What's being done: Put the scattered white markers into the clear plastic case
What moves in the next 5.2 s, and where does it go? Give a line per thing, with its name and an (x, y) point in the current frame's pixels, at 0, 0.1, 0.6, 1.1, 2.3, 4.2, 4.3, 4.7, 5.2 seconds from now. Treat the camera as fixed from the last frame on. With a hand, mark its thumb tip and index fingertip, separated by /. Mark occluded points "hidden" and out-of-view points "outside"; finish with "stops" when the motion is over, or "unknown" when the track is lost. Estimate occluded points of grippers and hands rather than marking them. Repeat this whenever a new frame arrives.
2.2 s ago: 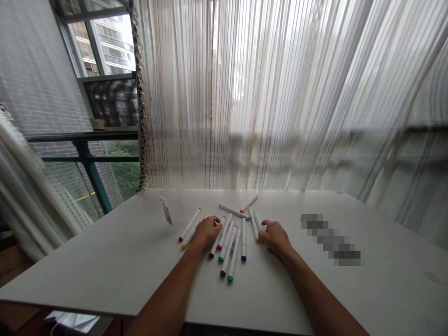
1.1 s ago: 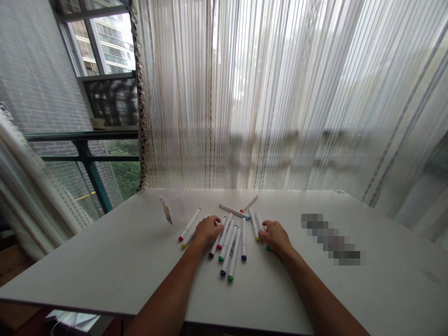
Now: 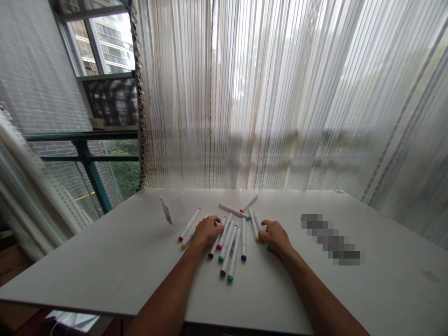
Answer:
clear plastic marker case: (172, 209) (172, 209) (172, 209) (172, 209) (172, 209) hidden (221, 225) stops
white marker with teal cap: (261, 228) (261, 228) (261, 228) (261, 228) (260, 228) (221, 200) (222, 205) (215, 214) (216, 214)
left hand: (222, 225)/(219, 222) (222, 226)/(219, 222) (223, 225)/(219, 223) (223, 225)/(220, 222) (198, 196)/(189, 185) unknown
right hand: (262, 230)/(261, 224) (262, 231)/(261, 224) (263, 230)/(261, 224) (263, 231)/(261, 224) (262, 231)/(262, 224) (221, 198)/(218, 198) (221, 201)/(218, 198) (217, 203)/(210, 199) (233, 189)/(231, 186)

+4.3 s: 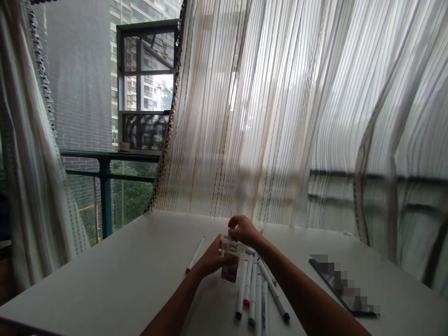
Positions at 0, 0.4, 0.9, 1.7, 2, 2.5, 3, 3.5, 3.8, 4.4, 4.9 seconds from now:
white marker with teal cap: (231, 237) (225, 246) (225, 247) hidden hidden hidden hidden hidden hidden (231, 243) (230, 242)
white marker with blue cap: (274, 289) (274, 289) (274, 289) (275, 267) (250, 217) (222, 243) stops
left hand: (238, 258)/(233, 241) (235, 266)/(230, 241) (236, 263)/(229, 235) (236, 269)/(233, 246) (236, 268)/(234, 245) (236, 269)/(233, 248) (237, 267)/(233, 248) (237, 268)/(233, 250) stops
right hand: (231, 233)/(228, 230) (227, 234)/(220, 230) (244, 223)/(241, 218) (268, 255)/(268, 256) (258, 206)/(260, 199) (229, 231)/(225, 228) (236, 237)/(237, 239) (236, 241)/(240, 240) (236, 236)/(234, 236) (232, 233)/(230, 232) (231, 231)/(229, 227)

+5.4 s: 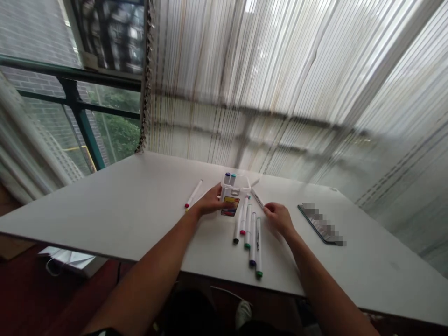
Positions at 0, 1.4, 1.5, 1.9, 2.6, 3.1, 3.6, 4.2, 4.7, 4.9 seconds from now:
white marker with yellow cap: (259, 202) (260, 203) (260, 203) (286, 186) (238, 183) stops
right hand: (265, 206)/(262, 209) (267, 211)/(266, 212) (267, 210)/(267, 213) (303, 181)/(300, 182) (241, 173)/(238, 177) (238, 176)/(234, 176) (239, 176)/(234, 173) (255, 175)/(253, 175) (261, 218)/(260, 218) (262, 218)/(260, 219)

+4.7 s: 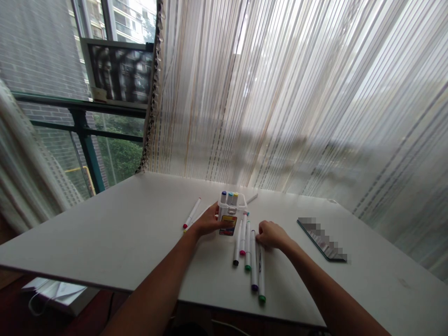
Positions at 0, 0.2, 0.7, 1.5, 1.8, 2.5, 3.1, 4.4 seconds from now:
white marker with green cap: (261, 271) (265, 272) (270, 265) (256, 187) (245, 191) (237, 204) (236, 204) (229, 198)
right hand: (261, 237)/(260, 237) (262, 236)/(260, 238) (263, 226)/(266, 233) (274, 164)/(276, 171) (251, 172)/(253, 178) (238, 193)/(240, 196) (239, 196)/(236, 197) (231, 193)/(228, 193)

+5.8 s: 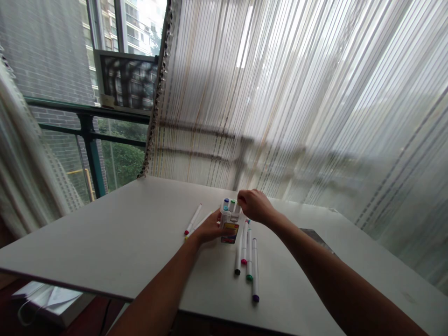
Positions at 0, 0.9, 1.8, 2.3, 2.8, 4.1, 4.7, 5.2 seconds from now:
white marker with teal cap: (225, 214) (225, 215) (231, 210) (232, 209) (233, 214) (236, 219) stops
white marker with yellow cap: (237, 211) hidden hidden hidden (241, 212) (242, 220) stops
right hand: (240, 198)/(239, 203) (229, 202)/(227, 201) (233, 202)/(232, 201) (234, 199)/(234, 199) (241, 202)/(238, 200) (254, 203)/(251, 208) (243, 235)/(243, 230) (254, 205)/(250, 207)

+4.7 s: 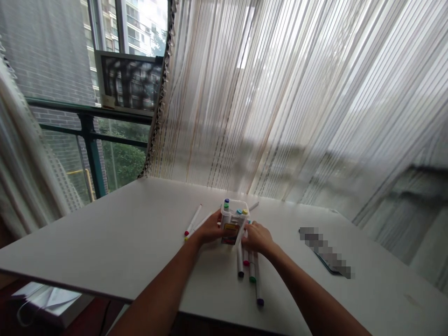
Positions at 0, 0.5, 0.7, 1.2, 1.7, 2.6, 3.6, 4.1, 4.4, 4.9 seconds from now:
white marker with teal cap: (237, 219) (237, 219) (236, 219) (235, 214) (236, 208) (227, 213) stops
white marker with yellow cap: (242, 220) (243, 220) hidden hidden hidden (235, 210) (235, 210) (234, 207) hidden hidden
white marker with dark green cap: (252, 262) (252, 262) (252, 262) (252, 262) (252, 262) (252, 262) (262, 222) (241, 204) (234, 216) (234, 214)
right hand: (243, 236)/(244, 231) (255, 205)/(250, 208) (240, 205)/(241, 208) (236, 210)/(235, 206) (237, 200)/(236, 199) (254, 201)/(251, 204) (271, 201)/(268, 204) (244, 189)/(242, 191) (233, 207)/(231, 204) (235, 203)/(231, 201)

